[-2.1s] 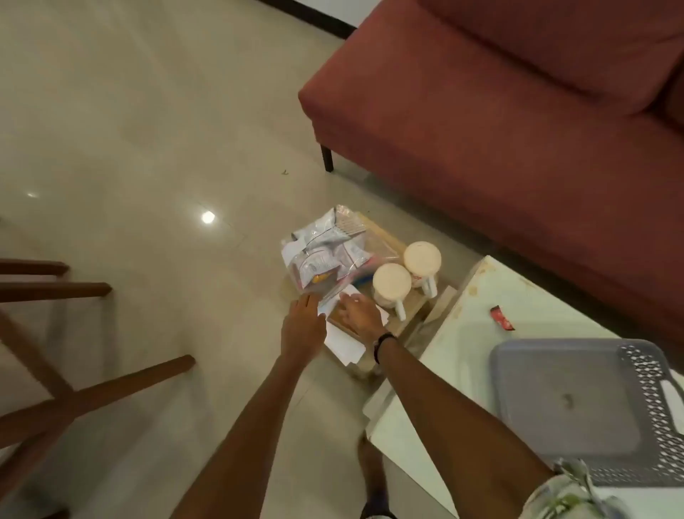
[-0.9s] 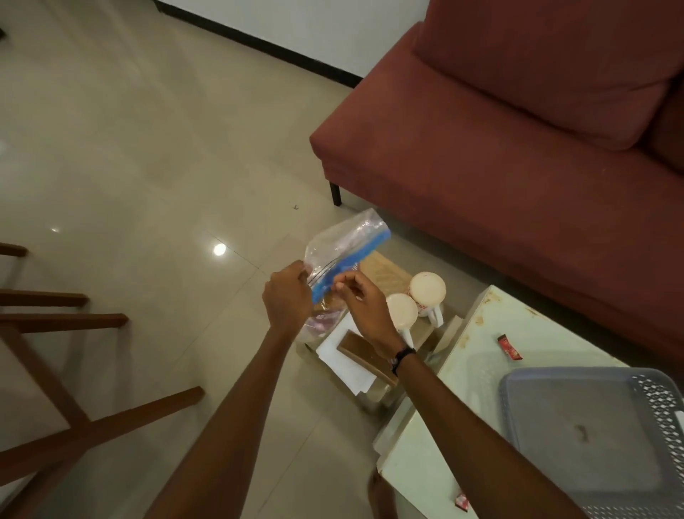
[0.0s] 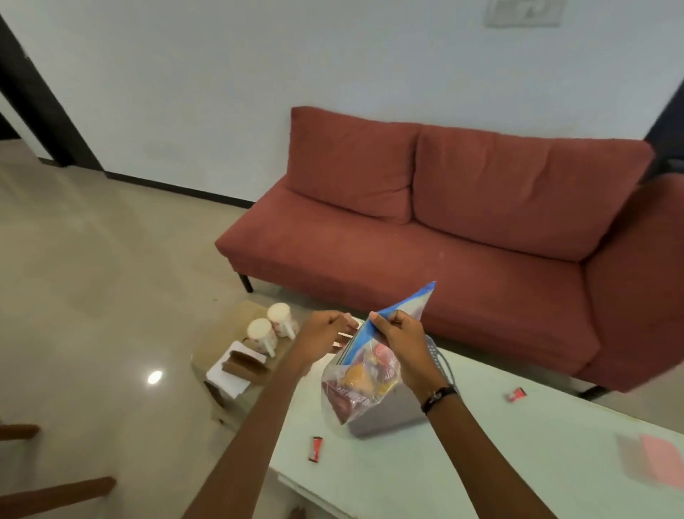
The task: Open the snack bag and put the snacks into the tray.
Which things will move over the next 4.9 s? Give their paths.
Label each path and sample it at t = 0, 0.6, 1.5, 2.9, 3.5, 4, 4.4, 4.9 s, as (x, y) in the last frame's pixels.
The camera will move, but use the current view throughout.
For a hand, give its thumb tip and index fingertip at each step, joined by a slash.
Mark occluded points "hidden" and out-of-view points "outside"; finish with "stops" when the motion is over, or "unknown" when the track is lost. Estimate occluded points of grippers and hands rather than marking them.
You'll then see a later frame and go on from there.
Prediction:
clear zip bag with blue seal: (369, 358) (462, 395) (427, 424) (439, 426) (431, 416) (429, 422) (441, 426) (442, 432)
left hand: (350, 318)/(359, 333) (455, 386)/(459, 369) (446, 385)/(446, 390) (437, 370)/(450, 383) (428, 359)/(422, 363) (443, 362)/(428, 350) (450, 357)/(436, 346) (435, 355)/(422, 357)
right hand: (370, 314)/(373, 325) (468, 340)/(480, 359) (443, 377)/(447, 392) (457, 380)/(460, 400) (460, 381)/(467, 395) (445, 363)/(448, 370) (466, 355)/(473, 362) (501, 386)/(503, 386)

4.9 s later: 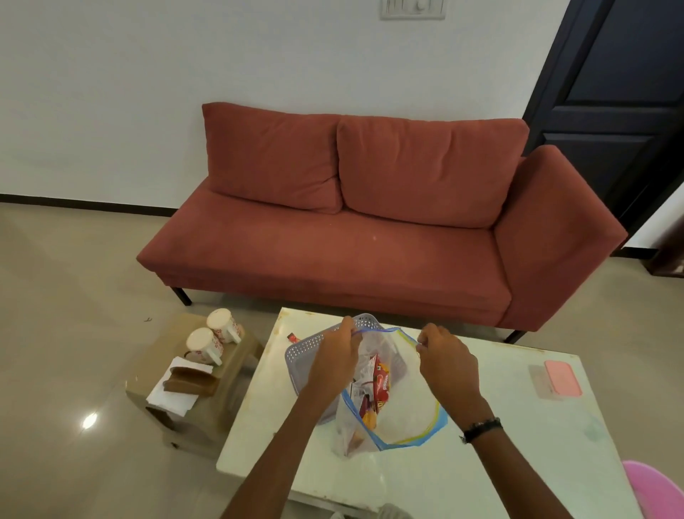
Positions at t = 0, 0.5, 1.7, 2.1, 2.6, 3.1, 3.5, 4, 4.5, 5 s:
clear zip bag with blue seal: (383, 394) (371, 412) (337, 330) (344, 340) (348, 346) (352, 349) (349, 363) (340, 354) (345, 350) (345, 352)
red and yellow snack packet: hidden (358, 415) (378, 263) (374, 325) (371, 327) stops
red and yellow snack packet: hidden hidden (332, 342) (332, 353) (337, 358) (334, 374) (331, 386) (361, 326) (384, 346) (387, 361)
salted peanuts packet: hidden hidden (322, 336) (323, 344) (331, 347) (331, 349) (335, 351) (333, 365) stops
left hand: (365, 326)/(355, 331) (351, 339)/(343, 339) (303, 296)/(303, 307) (315, 318)/(315, 324) (321, 323)/(320, 330) (325, 329)/(323, 332) (319, 333)/(318, 336) (319, 332)/(312, 331) (327, 346)/(324, 342) (327, 361)/(327, 345)
right hand: (424, 342)/(425, 341) (371, 412)/(362, 407) (398, 252)/(401, 257) (383, 318)/(386, 322) (385, 317)/(385, 317) (345, 395)/(340, 391) (331, 386)/(335, 384) (379, 317)/(377, 317) (399, 345)/(397, 344) (398, 359)/(403, 357)

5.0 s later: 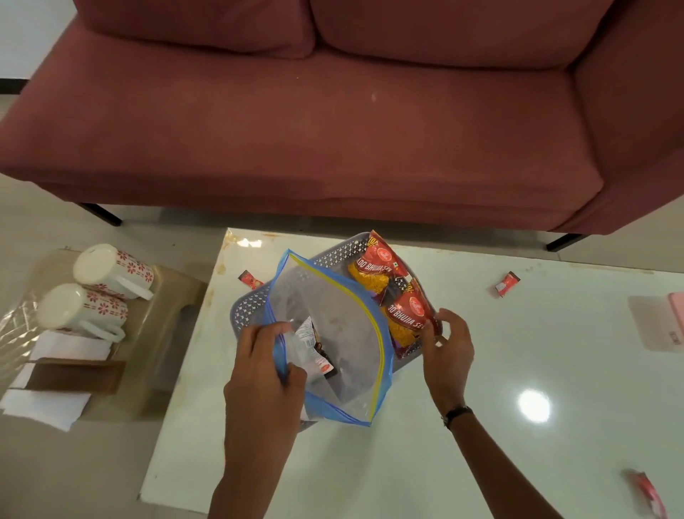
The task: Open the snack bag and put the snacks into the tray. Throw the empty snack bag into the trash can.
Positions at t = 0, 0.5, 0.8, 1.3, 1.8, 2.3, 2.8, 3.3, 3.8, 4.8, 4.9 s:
clear zip bag with blue seal: (331, 337) (304, 353) (303, 384) (281, 406) (296, 392) (296, 356) (298, 347) (343, 321) outside outside outside
salted peanuts packet: (312, 349) (295, 350) (316, 334) (310, 352) (336, 329) (374, 291) (373, 296) stops
left hand: (293, 362)/(289, 328) (276, 379)/(269, 339) (278, 388)/(269, 352) (255, 382)/(246, 345) (281, 356)/(266, 320) (272, 355)/(263, 317) (280, 351)/(270, 314) (329, 340)/(306, 286) (530, 423)/(508, 366) outside outside
right hand: (431, 320)/(439, 313) (307, 374)/(304, 368) (310, 395)/(305, 379) (284, 373)/(289, 339) (322, 364)/(325, 310) (370, 304)/(371, 278) (385, 299)/(394, 272) (359, 387)/(387, 348) outside outside outside

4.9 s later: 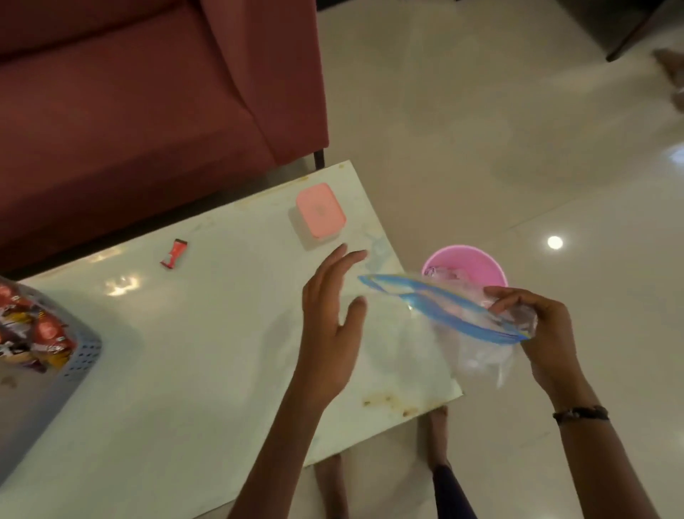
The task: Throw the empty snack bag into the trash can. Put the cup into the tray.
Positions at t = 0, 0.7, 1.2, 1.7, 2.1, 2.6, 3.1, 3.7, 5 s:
clear zip bag with blue seal: (460, 316) (465, 269) (469, 272) (462, 272) hidden hidden hidden hidden hidden
left hand: (359, 300)/(367, 252) (469, 311)/(485, 284) (462, 298)/(463, 289) (274, 282)/(282, 263) outside outside outside outside outside
right hand: (494, 324)/(489, 313) (485, 310)/(470, 292) (485, 302)/(480, 297) (340, 246)/(327, 252) outside outside outside outside outside

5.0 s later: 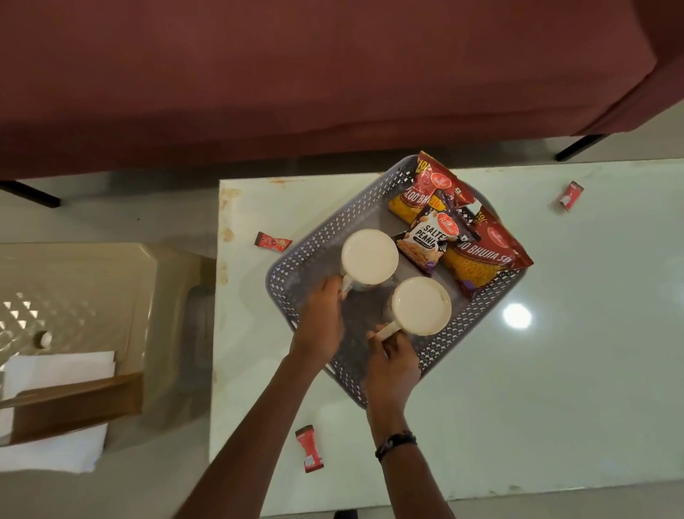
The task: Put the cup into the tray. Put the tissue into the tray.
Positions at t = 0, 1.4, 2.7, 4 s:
wooden tissue holder: (75, 408) (261, 322) (321, 325) (321, 325)
stack of white tissues: (56, 415) (56, 415) (56, 415) (232, 363)
left hand: (344, 293)/(345, 282) (257, 358)/(204, 312) (156, 393)/(145, 375) (126, 408)/(152, 373)
right hand: (372, 333)/(376, 327) (280, 356)/(291, 328) (218, 347)/(218, 331) (151, 387)/(164, 363)

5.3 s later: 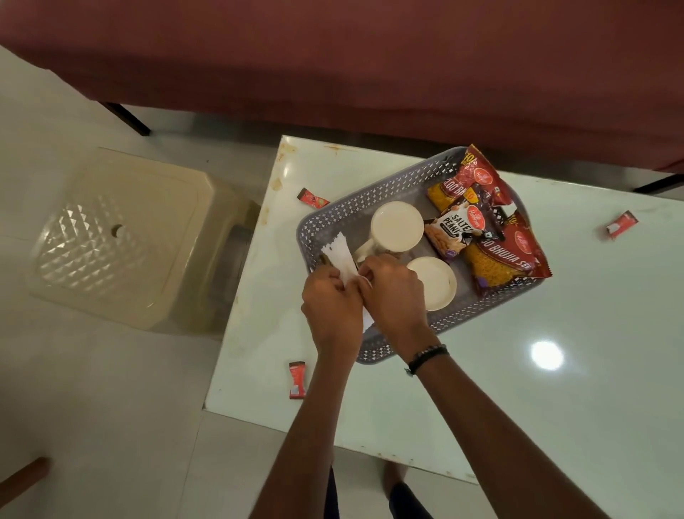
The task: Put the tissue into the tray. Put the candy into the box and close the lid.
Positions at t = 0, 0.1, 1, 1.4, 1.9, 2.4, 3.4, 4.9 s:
stack of white tissues: (344, 262) (341, 264) (364, 289) stops
gray perforated plastic tray: (419, 253) (419, 253) (419, 253) (442, 263) (569, 333) (549, 331) (554, 329) (554, 329)
left hand: (348, 279)/(344, 278) (344, 284)/(343, 281) (327, 288)/(328, 294) (341, 281)/(341, 278) (445, 310)/(446, 299) (443, 303)/(437, 294) outside outside
right hand: (359, 271)/(364, 264) (358, 280)/(362, 269) (520, 193)/(510, 193) (574, 213)/(560, 212) outside outside/(680, 339) outside outside

